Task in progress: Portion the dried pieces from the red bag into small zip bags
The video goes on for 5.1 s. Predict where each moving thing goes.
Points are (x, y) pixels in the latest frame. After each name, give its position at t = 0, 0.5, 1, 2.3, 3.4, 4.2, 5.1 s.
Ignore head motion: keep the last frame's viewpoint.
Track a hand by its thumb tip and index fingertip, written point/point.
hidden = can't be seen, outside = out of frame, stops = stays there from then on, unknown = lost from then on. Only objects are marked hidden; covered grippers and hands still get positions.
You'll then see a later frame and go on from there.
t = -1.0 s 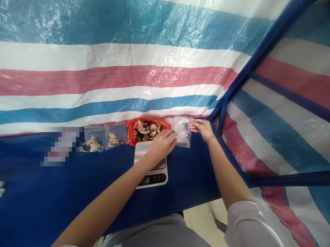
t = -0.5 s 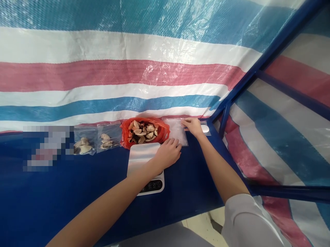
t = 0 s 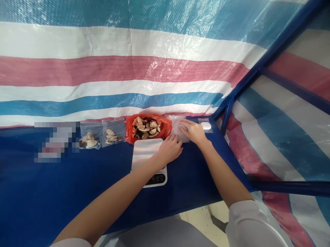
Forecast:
empty clear zip bag: (178, 128) (175, 126) (177, 129) (178, 135) stops
small zip bag of dried pieces: (113, 132) (113, 132) (113, 132) (113, 132) (113, 132) (114, 131) (102, 142)
left hand: (182, 147)/(180, 142) (183, 148)/(180, 141) (183, 147)/(179, 145) (123, 160)/(124, 147) (123, 160)/(124, 148) (117, 144)/(126, 137) (97, 149)/(98, 141)
right hand: (180, 126)/(178, 123) (177, 129)/(173, 124) (182, 129)/(179, 127) (170, 154)/(167, 144) (170, 153)/(167, 144) (169, 153)/(167, 144) (172, 151)/(169, 144)

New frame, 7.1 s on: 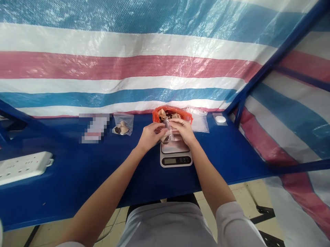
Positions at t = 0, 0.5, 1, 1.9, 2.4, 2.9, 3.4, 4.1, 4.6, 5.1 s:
left hand: (167, 130)/(166, 127) (167, 133)/(165, 129) (164, 131)/(164, 130) (171, 128)/(170, 130) (172, 123)/(168, 128) (174, 127)/(171, 130) (175, 128)/(172, 131) (168, 129)/(168, 131) (170, 127)/(169, 129) (162, 127)/(161, 129)
right hand: (169, 123)/(168, 120) (170, 125)/(169, 121) (167, 126)/(168, 121) (172, 124)/(172, 120) (170, 127)/(171, 120) (171, 123)/(169, 124) (172, 125)/(170, 127) (172, 129)/(172, 130) (170, 127)/(170, 129) (175, 128)/(173, 128)

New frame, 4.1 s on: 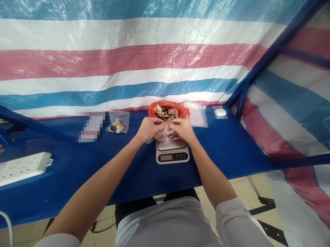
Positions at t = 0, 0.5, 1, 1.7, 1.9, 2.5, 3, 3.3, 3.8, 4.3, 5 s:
small zip bag of dried pieces: (161, 132) (160, 131) (160, 131) (159, 132) (158, 132) (157, 123) (158, 115) (157, 110) (158, 103) (160, 99) (161, 99)
left hand: (163, 125)/(164, 127) (164, 123)/(164, 125) (156, 124)/(155, 125) (157, 123)/(154, 127) (154, 124)/(150, 127) (158, 131)/(161, 114) (150, 125)/(150, 122) (152, 118)/(149, 119) (151, 106)/(147, 104) (153, 98)/(152, 94) (156, 95)/(153, 94)
right hand: (168, 125)/(168, 126) (165, 123)/(165, 125) (170, 124)/(169, 124) (168, 127)/(168, 125) (169, 126)/(168, 125) (165, 119)/(163, 118) (171, 105)/(170, 106) (164, 102)/(164, 105) (173, 96)/(173, 98) (172, 98)/(172, 101) (171, 104)/(170, 108)

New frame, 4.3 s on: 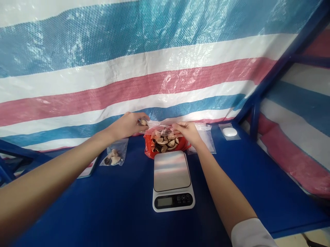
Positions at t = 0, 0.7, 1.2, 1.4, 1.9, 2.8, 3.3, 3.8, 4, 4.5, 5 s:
small zip bag of dried pieces: (157, 127) (159, 126) (159, 125) (159, 125) (159, 131) (161, 125) (163, 124) (160, 122) (157, 122) (150, 122) (145, 125)
left hand: (149, 128)/(149, 122) (151, 125)/(149, 122) (151, 120)/(150, 121) (151, 118)/(150, 121) (150, 126)/(147, 127) (154, 116)/(151, 119) (155, 119)/(153, 122) (154, 117)/(151, 119) (151, 117)/(149, 120) (137, 115)/(137, 119) (131, 122)/(132, 123)
right hand: (171, 125)/(171, 127) (171, 130)/(170, 135) (171, 129)/(170, 134) (171, 129)/(170, 134) (173, 129)/(173, 133) (174, 128)/(174, 131) (178, 128)/(177, 130) (173, 130)/(173, 132) (171, 128)/(171, 131) (168, 126)/(168, 130) (162, 128)/(165, 131)

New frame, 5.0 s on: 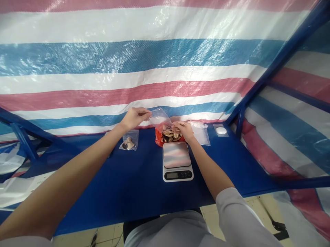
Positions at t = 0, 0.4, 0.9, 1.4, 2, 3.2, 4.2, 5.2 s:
small zip bag of dried pieces: (160, 118) (163, 119) (163, 117) (166, 117) (166, 128) (186, 136) (199, 131) (196, 131)
left hand: (154, 114)/(151, 116) (157, 112)/(155, 115) (159, 109)/(156, 113) (161, 108)/(158, 111) (157, 122)/(155, 125) (187, 135)/(183, 138) (206, 148)/(205, 142) (205, 150)/(202, 144)
right hand: (173, 122)/(173, 125) (174, 122)/(174, 125) (171, 123)/(171, 125) (174, 123)/(174, 122) (180, 128)/(178, 129) (193, 136)/(192, 132) (203, 121)/(203, 122) (198, 131)/(195, 128)

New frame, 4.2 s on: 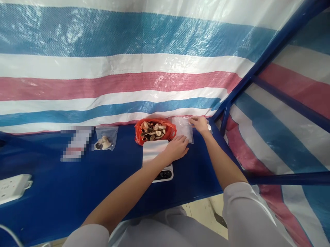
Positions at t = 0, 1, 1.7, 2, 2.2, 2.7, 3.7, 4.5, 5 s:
left hand: (188, 148)/(188, 142) (187, 150)/(185, 143) (187, 150)/(184, 145) (187, 150)/(184, 144) (187, 150)/(184, 144) (188, 150)/(186, 143) (149, 150)/(151, 144) (133, 155)/(132, 144) (131, 155)/(131, 146)
right hand: (187, 120)/(187, 120) (182, 129)/(179, 126) (180, 130)/(179, 127) (181, 127)/(179, 126) (179, 127)/(175, 123) (178, 129)/(175, 124) (179, 145)/(177, 140) (176, 148)/(175, 140) (176, 148)/(175, 141)

